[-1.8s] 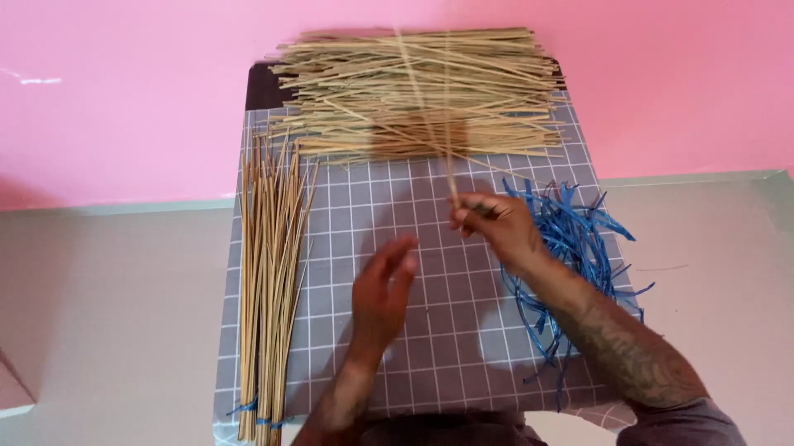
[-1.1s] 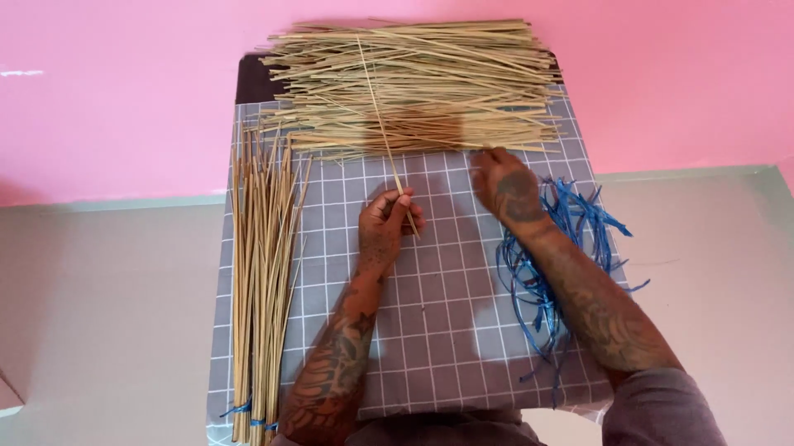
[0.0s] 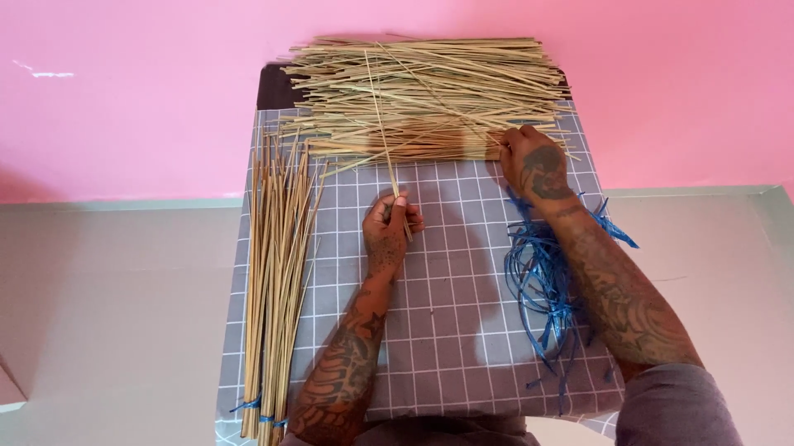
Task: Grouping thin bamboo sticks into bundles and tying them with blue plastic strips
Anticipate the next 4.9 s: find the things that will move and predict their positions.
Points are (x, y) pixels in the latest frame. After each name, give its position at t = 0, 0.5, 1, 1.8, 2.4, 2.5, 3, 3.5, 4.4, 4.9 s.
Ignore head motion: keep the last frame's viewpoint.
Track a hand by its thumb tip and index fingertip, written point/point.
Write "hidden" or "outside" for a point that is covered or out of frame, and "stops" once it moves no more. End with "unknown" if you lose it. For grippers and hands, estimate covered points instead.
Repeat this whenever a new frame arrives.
bunch of thin bamboo sticks: (385, 144) (392, 140) (391, 140) (344, 143) (333, 153) (326, 157) (523, 131) (575, 127) (554, 138) (506, 145)
left hand: (398, 198)/(405, 192) (400, 200)/(408, 196) (399, 199)/(407, 196) (372, 187)/(379, 178) (365, 170)/(378, 161) (359, 172)/(370, 161) (466, 231)/(472, 196) (435, 265)/(446, 233) (470, 262)/(472, 243) (458, 250)/(467, 246)
right hand: (502, 151)/(506, 145) (500, 148)/(500, 138) (506, 131)/(513, 123) (515, 144)/(513, 133) (556, 211)/(549, 204) (564, 213)/(560, 202) (522, 183)/(501, 181) (554, 133)/(541, 131) (523, 171)/(496, 165) (464, 210)/(437, 209)

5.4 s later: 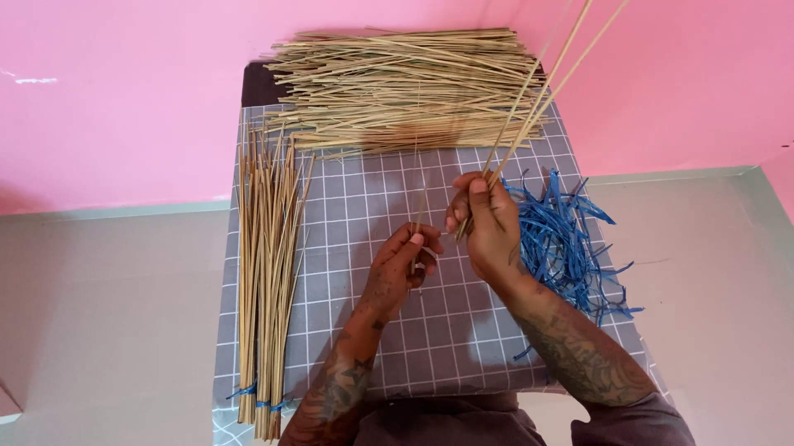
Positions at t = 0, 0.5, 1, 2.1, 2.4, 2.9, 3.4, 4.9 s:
bunch of thin bamboo sticks: (526, 121) (413, 131) (336, 149) (358, 137) (345, 126) (350, 125) (327, 125) (349, 134)
pile of blue plastic strips: (556, 245) (556, 245) (556, 245) (557, 242) (554, 241) (528, 239) stops
left hand: (415, 233)/(435, 232) (433, 223)/(437, 205) (390, 207)/(409, 219) (368, 221)/(405, 222) (358, 222)/(382, 212) (361, 225)/(377, 212) (356, 228)/(365, 213) (375, 226)/(391, 223)
right hand: (484, 178)/(459, 183) (445, 234)/(434, 201) (424, 276)/(434, 225) (459, 291)/(456, 247) (493, 266)/(485, 247) (526, 241)/(527, 234) (462, 147)/(466, 141) (406, 250)/(405, 254)

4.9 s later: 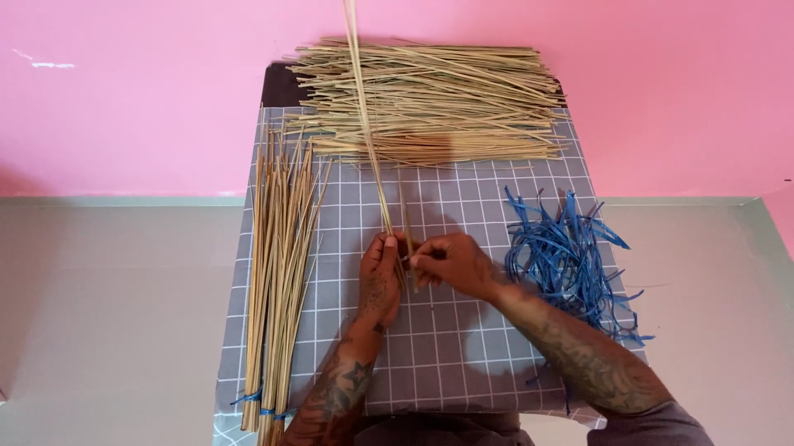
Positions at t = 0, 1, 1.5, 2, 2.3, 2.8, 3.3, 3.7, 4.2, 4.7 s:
bunch of thin bamboo sticks: (370, 142) (359, 143) (377, 147) (387, 154) (362, 154) (349, 154) (344, 159) (413, 153) (352, 153) (351, 153)
left hand: (389, 235)/(405, 233) (378, 239)/(380, 220) (397, 241)/(401, 226) (402, 241)/(407, 230) (394, 241)/(395, 223) (384, 239)/(384, 222) (372, 239)/(381, 224) (423, 256)/(424, 239) (384, 235)/(405, 239) (378, 234)/(404, 241)
right hand: (418, 261)/(418, 265) (476, 170)/(479, 163) (443, 205)/(440, 191) (405, 230)/(405, 224) (442, 180)/(439, 174) (456, 171)/(462, 165) (514, 141)/(508, 140) (430, 192)/(419, 189) (449, 169)/(451, 164) (452, 167)/(458, 160)

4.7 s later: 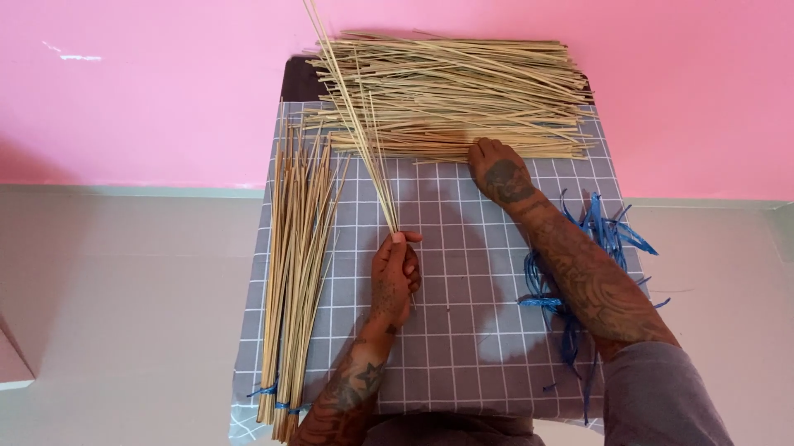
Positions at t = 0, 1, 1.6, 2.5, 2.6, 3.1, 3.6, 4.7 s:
bunch of thin bamboo sticks: (368, 149) (379, 151) (373, 151) (364, 149) (363, 150) (360, 151) (440, 159) (377, 150)
left hand: (394, 232)/(420, 240) (395, 233)/(421, 238) (414, 239)/(425, 234) (400, 236)/(417, 241) (400, 237)/(417, 241) (391, 231)/(413, 233) (443, 258)/(452, 259) (403, 234)/(421, 249)
right hand: (470, 163)/(476, 156) (460, 206)/(450, 201) (467, 172)/(470, 165) (514, 148)/(512, 149) (524, 148)/(521, 151) (457, 255)/(450, 253) (465, 197)/(451, 186) (474, 159)/(474, 149)

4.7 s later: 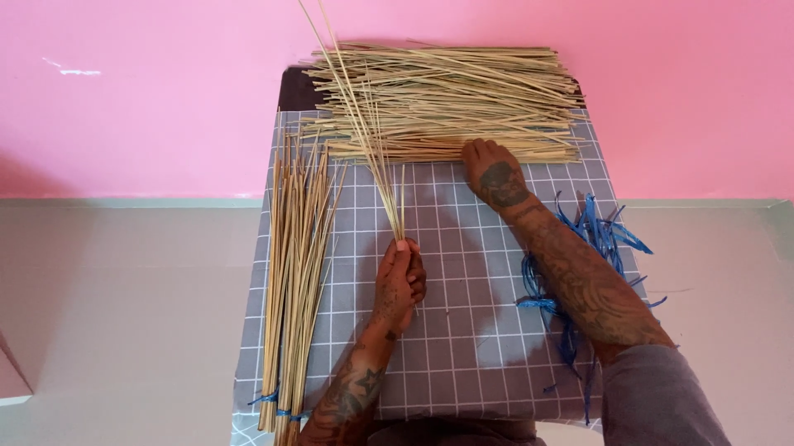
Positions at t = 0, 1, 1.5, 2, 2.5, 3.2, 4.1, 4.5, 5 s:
bunch of thin bamboo sticks: (372, 155) (399, 157) (355, 158) (358, 158) (358, 155) (394, 158) (366, 160) (352, 159) (386, 158)
left hand: (400, 237)/(418, 252) (409, 241)/(431, 253) (387, 237)/(408, 251) (393, 238)/(411, 247) (393, 237)/(411, 244) (411, 241)/(426, 252) (396, 239)/(413, 251) (380, 242)/(401, 250) (394, 238)/(414, 254)
right hand: (468, 162)/(468, 152) (426, 171)/(425, 151) (471, 164)/(475, 162) (474, 160)/(477, 155) (497, 147)/(496, 125) (467, 124)/(463, 119) (470, 172)/(476, 167) (493, 120)/(492, 110) (476, 138)/(470, 140)

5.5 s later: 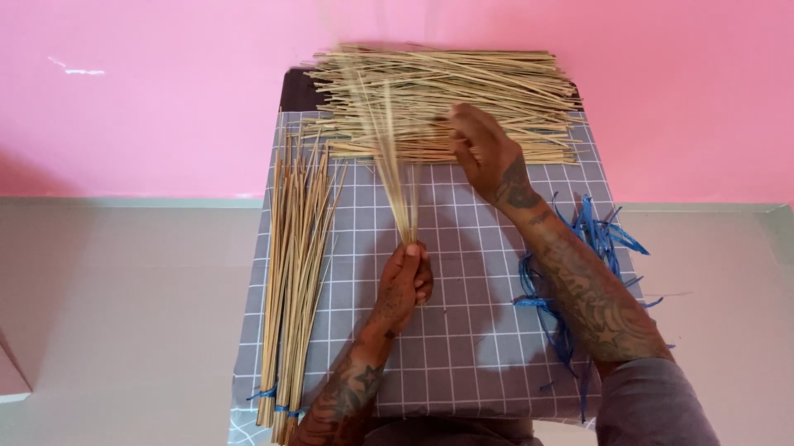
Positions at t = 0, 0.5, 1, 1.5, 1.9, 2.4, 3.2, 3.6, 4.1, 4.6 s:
bunch of thin bamboo sticks: (388, 159) (371, 156) (352, 159) (358, 155) (375, 159) (415, 158) (373, 156) (358, 159) (388, 163) (422, 162)
left hand: (410, 242)/(427, 256) (398, 238)/(413, 259) (394, 236)/(409, 263) (395, 236)/(408, 263) (400, 239)/(418, 252) (427, 247)/(440, 266) (389, 233)/(416, 252) (379, 237)/(408, 242) (421, 244)/(431, 252) (426, 249)/(441, 270)
right hand: (454, 136)/(451, 121) (468, 159)/(472, 157) (490, 120)/(493, 117) (515, 106)/(517, 104) (539, 67)/(542, 67) (444, 142)/(441, 137) (470, 165)/(473, 159) (483, 142)/(479, 136) (470, 156)/(467, 155) (439, 179)/(430, 175)

